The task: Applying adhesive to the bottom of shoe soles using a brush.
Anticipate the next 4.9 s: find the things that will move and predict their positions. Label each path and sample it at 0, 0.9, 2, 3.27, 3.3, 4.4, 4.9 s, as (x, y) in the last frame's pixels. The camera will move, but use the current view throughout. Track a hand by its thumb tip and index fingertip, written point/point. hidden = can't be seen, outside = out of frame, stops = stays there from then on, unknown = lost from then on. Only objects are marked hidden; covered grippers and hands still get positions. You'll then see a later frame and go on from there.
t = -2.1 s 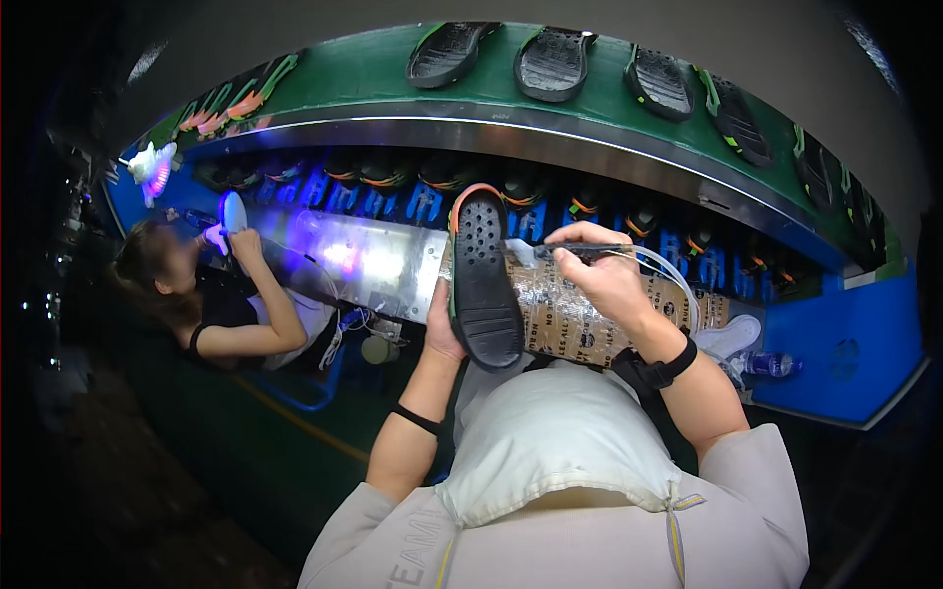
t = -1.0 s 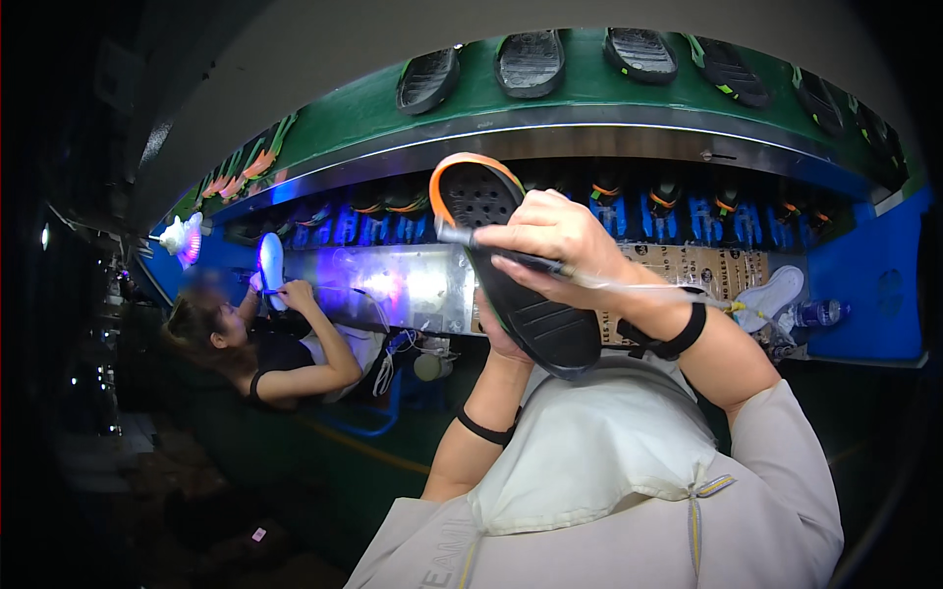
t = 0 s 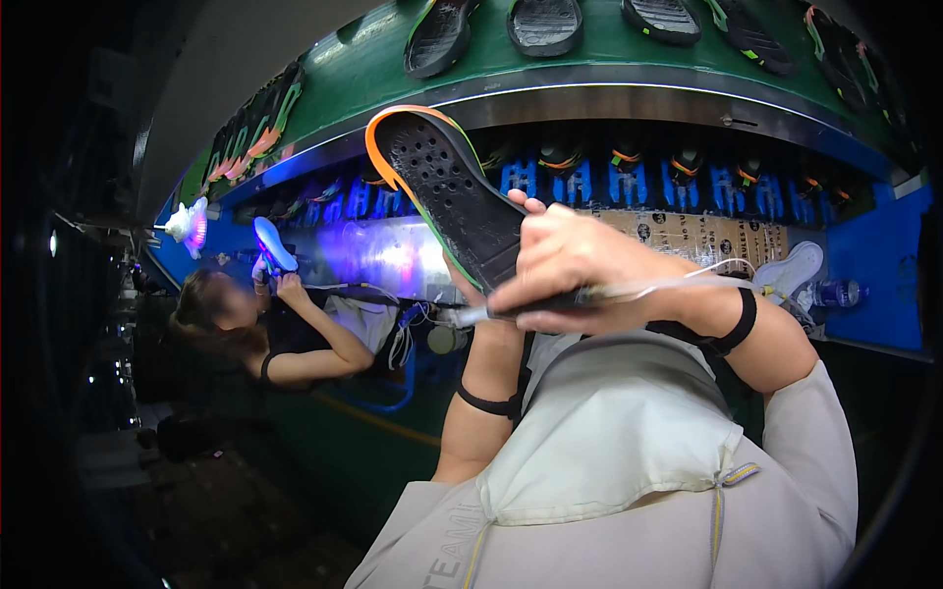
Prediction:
glue brush with feed tube: (530, 305) (561, 283) (583, 278) (649, 198) (649, 195) (654, 185) (636, 196)
black sole with orange-green trim: (460, 209) (426, 200) (515, 202) (342, 94) (346, 96) (363, 70) (363, 70)
black sole with orange-green trim: (277, 118) (277, 118) (277, 118) (277, 118) (277, 118) (310, 134) (455, 233)
left hand: (436, 244)/(497, 191) (382, 206)/(473, 145) (494, 162)/(527, 169) (377, 93)/(348, 90) (384, 95)/(357, 88) (320, 134)/(323, 139) (465, 223)/(487, 205)
right hand: (533, 328)/(506, 321) (570, 311)/(540, 290) (588, 289)/(557, 269) (643, 207)/(637, 191) (640, 206)/(635, 190) (651, 193)/(644, 180) (635, 198)/(625, 186)

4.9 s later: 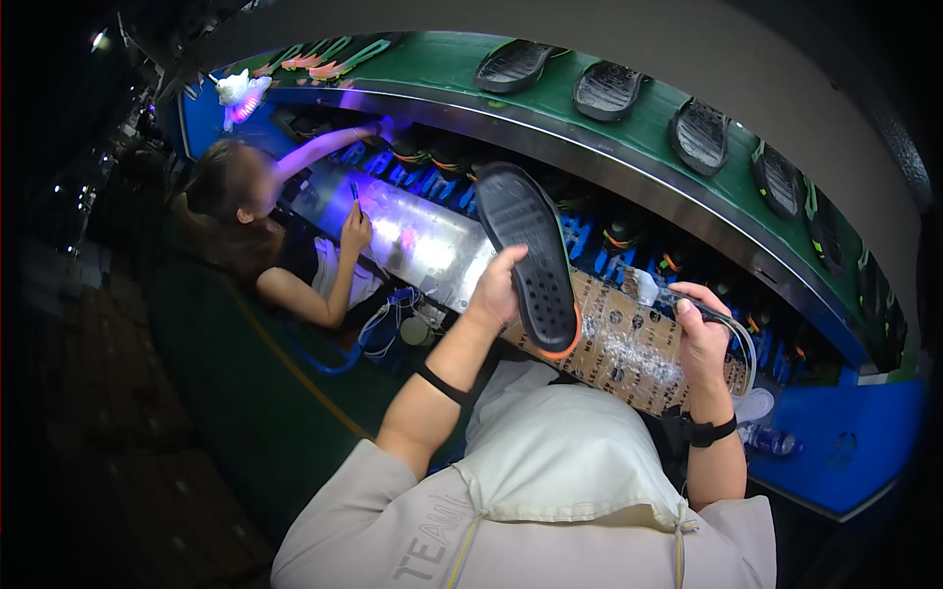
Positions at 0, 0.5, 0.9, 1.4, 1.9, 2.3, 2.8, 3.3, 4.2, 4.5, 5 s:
glue brush with feed tube: (678, 300) (631, 250) (626, 283) (641, 236) (615, 277) (592, 298) (597, 306) (618, 315) (620, 322) (656, 290) (625, 285)
black sole with orange-green trim: (529, 258) (604, 301) (626, 296) (639, 297) (601, 282) (571, 237) (539, 194) (631, 201) (621, 229) (522, 241) (551, 295)
left hand: (520, 248)/(543, 242) (529, 257)/(590, 251) (549, 246)/(606, 242) (554, 251)/(608, 243) (521, 238)/(583, 237) (470, 202)/(568, 199) (434, 168)/(535, 148) (525, 112)/(609, 133) (649, 178)/(624, 223) (456, 210)/(511, 208) (520, 301)/(558, 304)
right hand: (678, 302)/(672, 288) (631, 253)/(623, 243) (615, 288)/(613, 269) (629, 244)/(628, 221) (612, 291)/(605, 269) (581, 310)/(579, 285) (586, 332)/(579, 296) (606, 344)/(590, 311) (611, 340)/(598, 313) (650, 300)/(645, 283) (613, 288)/(609, 283)

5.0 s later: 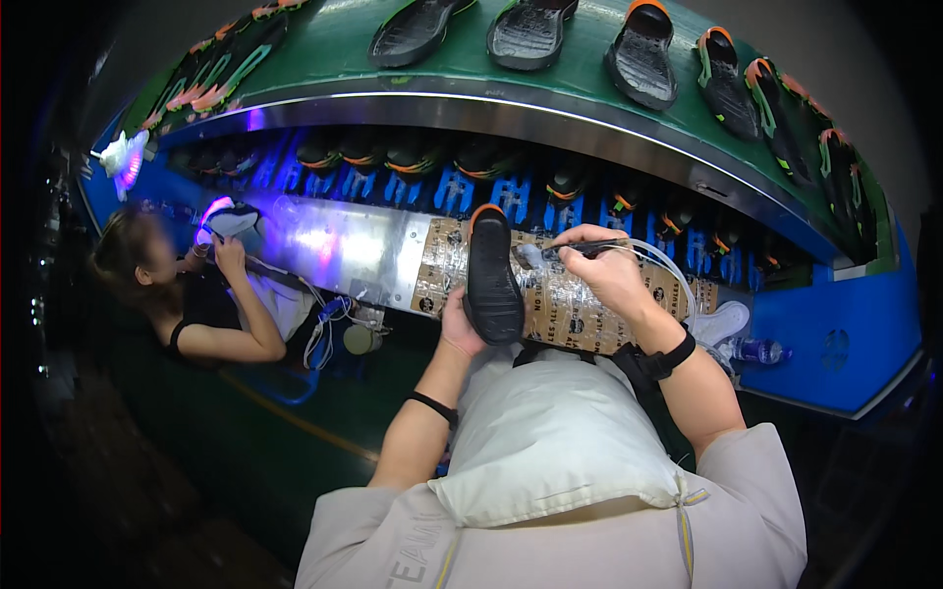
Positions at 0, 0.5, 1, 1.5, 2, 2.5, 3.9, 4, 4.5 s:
glue brush with feed tube: (575, 247) (554, 201) (576, 201) (546, 198) (530, 237) (523, 320) (568, 312) (563, 289) (608, 246)
black sole with orange-green trim: (494, 275) (530, 252) (523, 237) (521, 238) (477, 213) (444, 194) (541, 214) (539, 214) (518, 218)
left hand: (465, 284)/(506, 276) (487, 264)/(540, 250) (472, 255)/(550, 237) (470, 256)/(538, 231) (425, 241)/(499, 207) (407, 233)/(482, 202) (515, 178)/(538, 197) (515, 183)/(532, 203) (476, 188)/(506, 197)
right hand: (561, 254)/(556, 248) (543, 202)/(547, 186) (565, 211)/(565, 188) (531, 208)/(532, 182) (517, 256)/(507, 230) (519, 346)/(496, 329) (566, 324)/(534, 303) (566, 308)/(540, 288) (607, 259)/(593, 235)

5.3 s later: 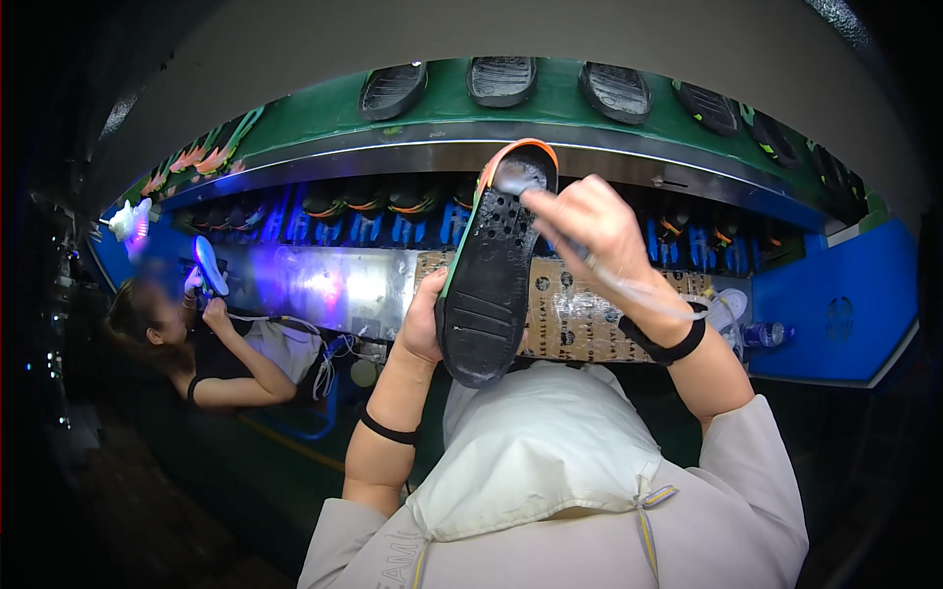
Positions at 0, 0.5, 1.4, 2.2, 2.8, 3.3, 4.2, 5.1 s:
glue brush with feed tube: (557, 224) (515, 331) (587, 262) (585, 169) (556, 157) (556, 157) (639, 190) (615, 220)
black sole with orange-green trim: (494, 265) (477, 265) (448, 261) (474, 260) (490, 267) (481, 277) (380, 242) hidden
left hand: (449, 267)/(507, 266) (430, 271)/(480, 258) (451, 334)/(434, 269) (463, 350)/(450, 276) (464, 367)/(466, 288) (446, 386)/(460, 296) (300, 259)/(395, 233) (334, 122)/(324, 116)
right hand: (544, 228)/(531, 200) (516, 349)/(491, 332) (587, 274)/(578, 252) (551, 229)/(574, 148) (524, 239)/(543, 130) (542, 238)/(547, 131) (626, 237)/(637, 165) (621, 231)/(614, 207)

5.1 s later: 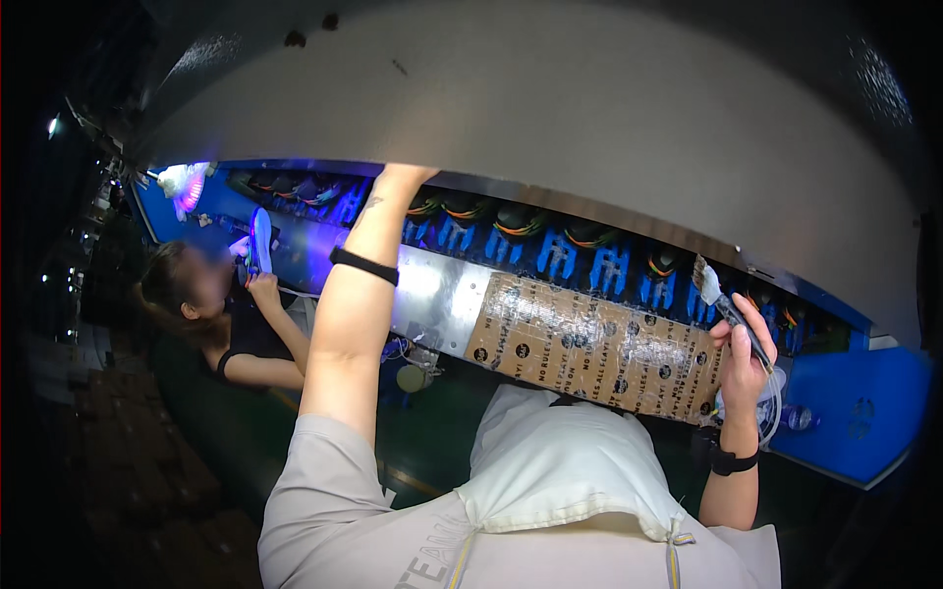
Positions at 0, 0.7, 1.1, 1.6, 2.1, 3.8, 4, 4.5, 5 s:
glue brush with feed tube: (732, 314) (702, 314) (686, 325) (637, 321) (610, 293) (563, 407) (565, 416) (568, 383) (583, 359)
black sole with orange-green trim: hidden (328, 163) (342, 152) (516, 310) (575, 342) (486, 281) (463, 265) (481, 220) (604, 246)
left hand: (451, 125)/(439, 114) (311, 117)/(304, 110) (359, 173)/(344, 162) (487, 309)/(536, 284) (523, 322)/(582, 301) (440, 283)/(524, 262) (408, 273)/(507, 244) (394, 236)/(538, 218) (563, 194)/(610, 211)
right hand: (736, 327)/(732, 299) (700, 324)/(696, 303) (694, 330)/(687, 313) (639, 327)/(630, 310) (599, 296)/(588, 279) (563, 407)/(551, 389) (560, 432)/(542, 416) (571, 398)/(549, 374) (589, 374)/(565, 350)

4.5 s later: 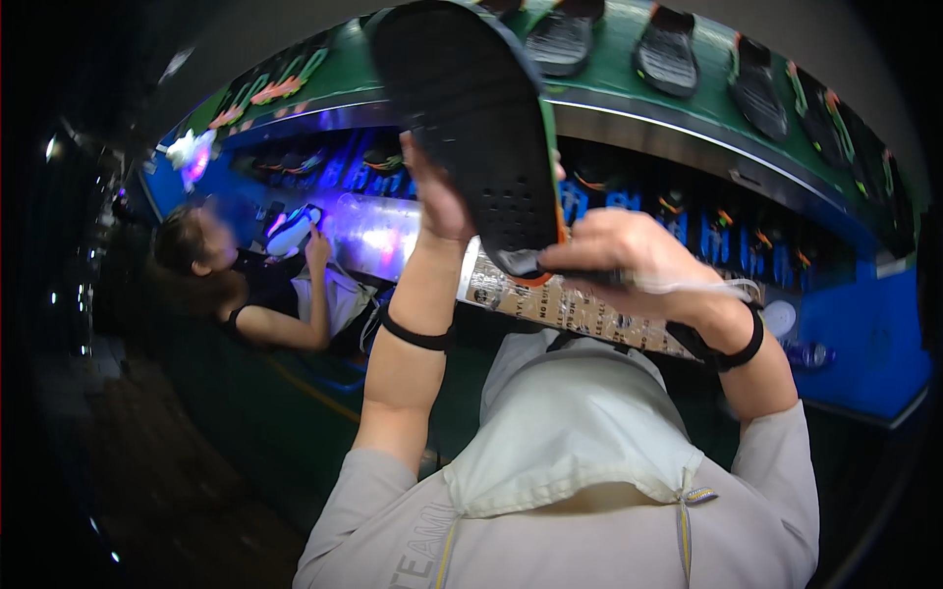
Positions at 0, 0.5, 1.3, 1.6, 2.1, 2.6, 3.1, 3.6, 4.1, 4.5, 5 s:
glue brush with feed tube: (567, 271) (581, 249) (595, 282) (630, 235) (587, 240) (545, 220) (546, 185) (517, 241) (512, 263) (528, 301) (554, 320)
black sole with orange-green trim: (474, 133) (590, 145) (558, 174) (476, 240) (527, 279) (542, 248) (536, 245) (504, 224) (486, 204) (448, 195) (447, 165)
left hand: (394, 139)/(525, 122) (544, 95)/(593, 117) (557, 124)/(562, 171) (407, 233)/(456, 214) (500, 290)/(534, 276) (505, 256)/(549, 239) (492, 254)/(535, 229) (465, 248)/(515, 212) (453, 234)/(517, 206) (415, 228)/(487, 183) (392, 196)/(498, 159)
right hand: (573, 289)/(547, 259) (589, 267)/(562, 239) (593, 297)/(567, 276) (627, 249)/(617, 233) (574, 246)/(571, 241) (534, 223)/(534, 205) (536, 201)/(537, 177) (509, 260)/(493, 235) (515, 268)/(496, 250) (527, 308)/(506, 289) (555, 342)/(534, 326)

